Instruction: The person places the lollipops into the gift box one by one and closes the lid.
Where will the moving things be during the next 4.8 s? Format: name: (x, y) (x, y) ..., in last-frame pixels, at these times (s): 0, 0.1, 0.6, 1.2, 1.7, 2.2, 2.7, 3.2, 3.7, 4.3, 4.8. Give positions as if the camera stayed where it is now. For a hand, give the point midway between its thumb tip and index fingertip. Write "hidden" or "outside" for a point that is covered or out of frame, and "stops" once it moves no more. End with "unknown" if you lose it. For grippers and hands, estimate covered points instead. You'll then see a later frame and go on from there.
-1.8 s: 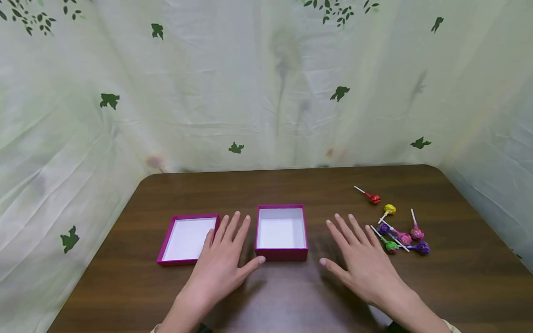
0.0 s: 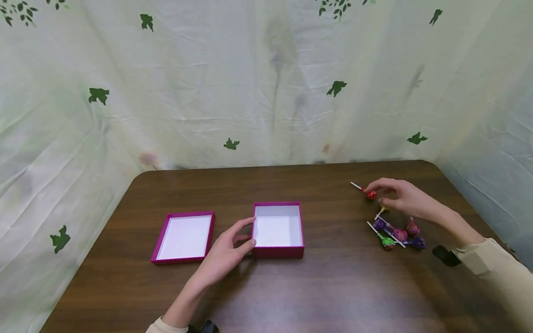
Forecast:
red lollipop: (368, 193) (368, 193) (369, 194) (368, 199) (366, 197) (361, 196) (344, 197) (324, 203) (302, 206) (277, 213) (265, 217)
right hand: (363, 197) (363, 195) (360, 196) (358, 201) (355, 200) (348, 199) (334, 200) (314, 207) (291, 211) (267, 215) (255, 218)

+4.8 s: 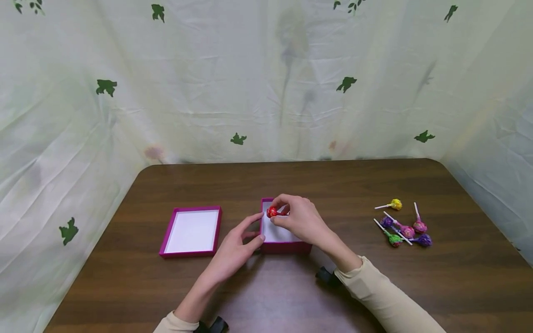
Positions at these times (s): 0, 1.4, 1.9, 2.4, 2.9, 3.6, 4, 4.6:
right hand: (264, 214) (260, 216) (263, 211) (278, 219) (313, 220) (366, 206) (382, 199) (384, 199)

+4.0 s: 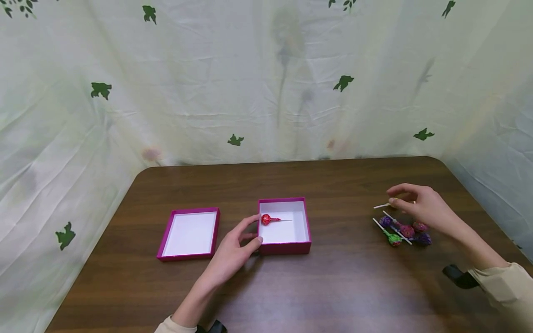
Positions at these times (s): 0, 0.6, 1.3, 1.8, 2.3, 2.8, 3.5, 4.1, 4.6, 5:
yellow lollipop: (390, 204) (391, 203) (387, 198) (386, 198) (377, 195) (363, 198) (336, 204) (308, 207) (283, 210) (273, 215)
right hand: (380, 199) (383, 199) (376, 200) (375, 199) (366, 196) (351, 199) (324, 205) (298, 209) (273, 212) (265, 217)

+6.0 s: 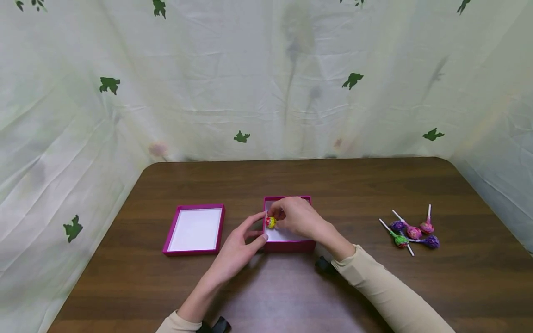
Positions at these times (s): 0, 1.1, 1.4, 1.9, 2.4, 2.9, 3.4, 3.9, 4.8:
right hand: (265, 222) (269, 215) (278, 222) (300, 230) (333, 236) (365, 238) (383, 240) stops

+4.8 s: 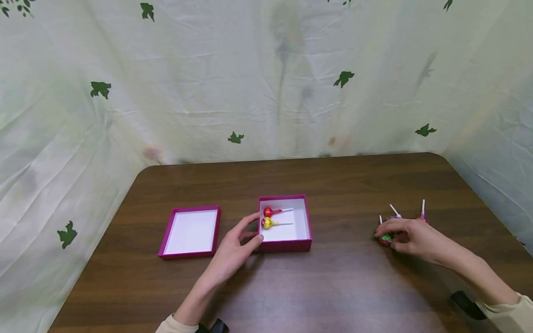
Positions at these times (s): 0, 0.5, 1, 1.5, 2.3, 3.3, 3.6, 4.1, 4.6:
green lollipop: (386, 239) (377, 236) (366, 228) (352, 222) (316, 216) (276, 221) (271, 223) (266, 229) (268, 231)
right hand: (375, 240) (367, 239) (356, 229) (341, 225) (306, 219) (265, 225) (262, 228) (257, 232) (261, 228)

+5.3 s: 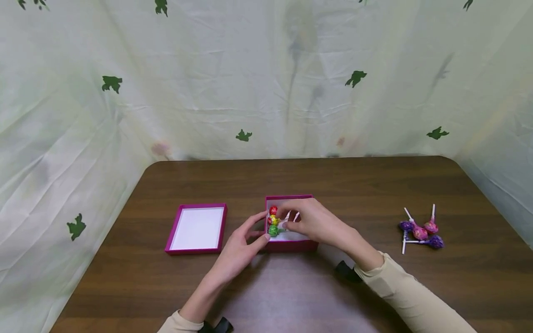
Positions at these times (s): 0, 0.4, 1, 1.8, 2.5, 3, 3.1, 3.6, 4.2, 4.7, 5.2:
purple lollipop: (406, 228) (406, 228) (406, 228) (409, 227) (411, 227) (406, 225) (405, 225) (400, 224) (388, 222) (371, 215) (348, 213)
right hand: (273, 224) (292, 225) (326, 226) (375, 229) (394, 228) (391, 223) (390, 224) (387, 226) (379, 222) (362, 217) (340, 214)

